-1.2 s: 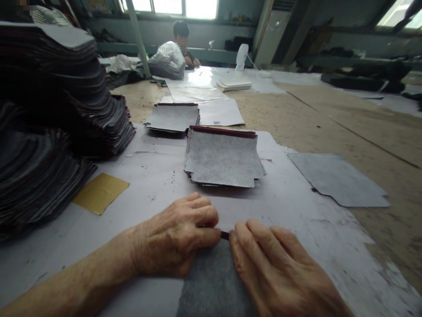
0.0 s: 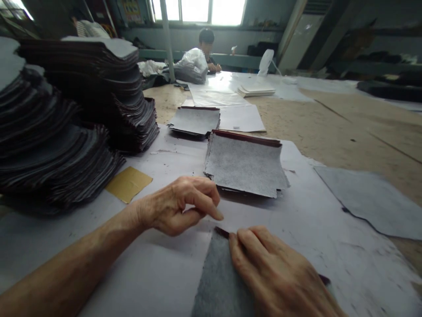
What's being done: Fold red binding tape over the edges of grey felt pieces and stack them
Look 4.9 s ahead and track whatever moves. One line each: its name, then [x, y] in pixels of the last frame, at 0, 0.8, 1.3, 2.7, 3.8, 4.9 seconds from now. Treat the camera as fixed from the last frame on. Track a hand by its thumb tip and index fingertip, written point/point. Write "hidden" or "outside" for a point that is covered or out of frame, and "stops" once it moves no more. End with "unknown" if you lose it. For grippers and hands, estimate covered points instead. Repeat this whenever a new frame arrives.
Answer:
grey felt piece with red edge: [228, 282] [227, 275] [226, 273] [235, 282] [258, 274] [302, 292]
left hand: [204, 211]/[224, 227] [196, 244]/[212, 254] [196, 241]/[212, 253] [232, 248]/[237, 243] [227, 198]/[218, 203] [219, 206]/[220, 200]
right hand: [253, 258]/[228, 250] [242, 241]/[217, 226] [237, 243]/[217, 229] [276, 277]/[250, 263] [314, 252]/[310, 255] unknown

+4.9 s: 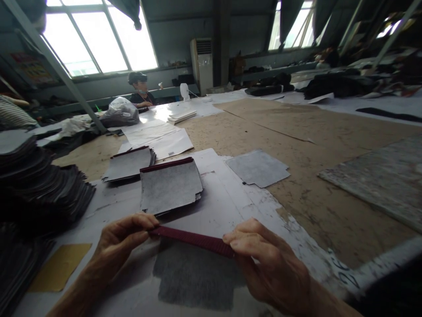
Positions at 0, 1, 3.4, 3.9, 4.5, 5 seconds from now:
grey felt piece with red edge: [196, 260] [183, 219] hidden hidden hidden hidden
grey felt piece with red edge: [258, 168] [258, 168] [263, 163] [225, 275] [222, 283] [223, 287]
left hand: [149, 232]/[149, 227] [140, 201]/[142, 211] unknown
right hand: [240, 248]/[236, 250] [217, 188]/[221, 203] [284, 167]/[276, 173] unknown

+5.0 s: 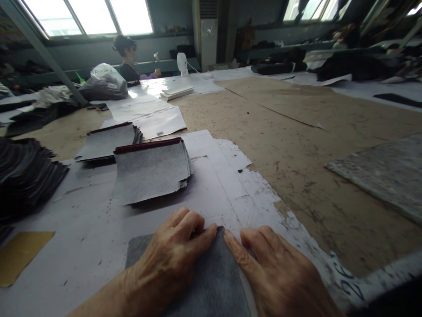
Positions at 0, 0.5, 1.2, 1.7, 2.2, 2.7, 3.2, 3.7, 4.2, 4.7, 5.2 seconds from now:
grey felt piece with red edge: [204, 282] [207, 279] [205, 282] [196, 285] [195, 282] [167, 290] [161, 291] [143, 294] [144, 290] [147, 279] [169, 263]
left hand: [200, 234]/[222, 229] [206, 239]/[225, 233] [200, 236]/[219, 226] [181, 239]/[202, 235] [188, 247]/[200, 240] [160, 241]/[182, 237] [160, 251]/[177, 248] [133, 246]/[152, 242] [130, 264]/[155, 246] [114, 261]/[140, 244] [160, 263]/[169, 243]
right hand: [256, 264]/[226, 238] [252, 256]/[227, 234] [247, 250]/[223, 229] [249, 256]/[221, 233] [240, 218]/[227, 215] [211, 248]/[197, 238] [195, 257]/[185, 235] [179, 251]/[170, 242] [174, 255]/[162, 240] [181, 257]/[173, 241] unknown

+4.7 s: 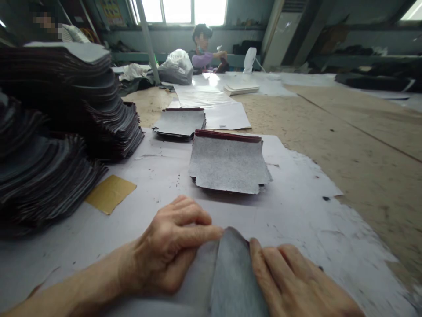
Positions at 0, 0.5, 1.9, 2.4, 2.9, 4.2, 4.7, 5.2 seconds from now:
grey felt piece with red edge: [236, 280] [251, 272] [247, 254] [248, 253] [251, 255] outside [247, 284] [321, 306]
left hand: [205, 243]/[232, 240] [241, 267]/[246, 249] [241, 252]/[236, 245] [239, 255]/[235, 248] [238, 254]/[235, 250] [235, 285]/[246, 258] [198, 223]/[206, 227] [206, 248]/[228, 253]

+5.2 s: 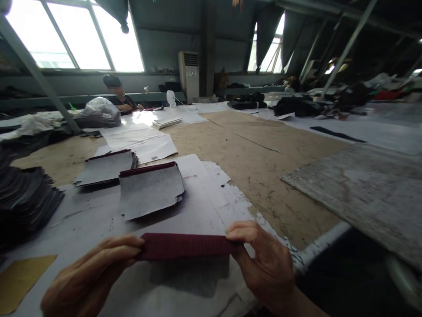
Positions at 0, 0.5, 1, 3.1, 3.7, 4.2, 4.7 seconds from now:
grey felt piece with red edge: [187, 248] [183, 245] [162, 228] hidden hidden hidden hidden
stack of red-edged grey felt pieces: [151, 191] [151, 191] [151, 191] [153, 185] [167, 184] [177, 173] [165, 175]
left hand: [125, 261]/[138, 254] [127, 258]/[137, 251] [104, 211]/[110, 224] [139, 183]/[120, 181] [139, 182]/[126, 180] [135, 190]/[124, 148] [131, 179]/[137, 171]
right hand: [237, 237]/[229, 241] [232, 255]/[225, 242] [194, 184]/[201, 201] unknown

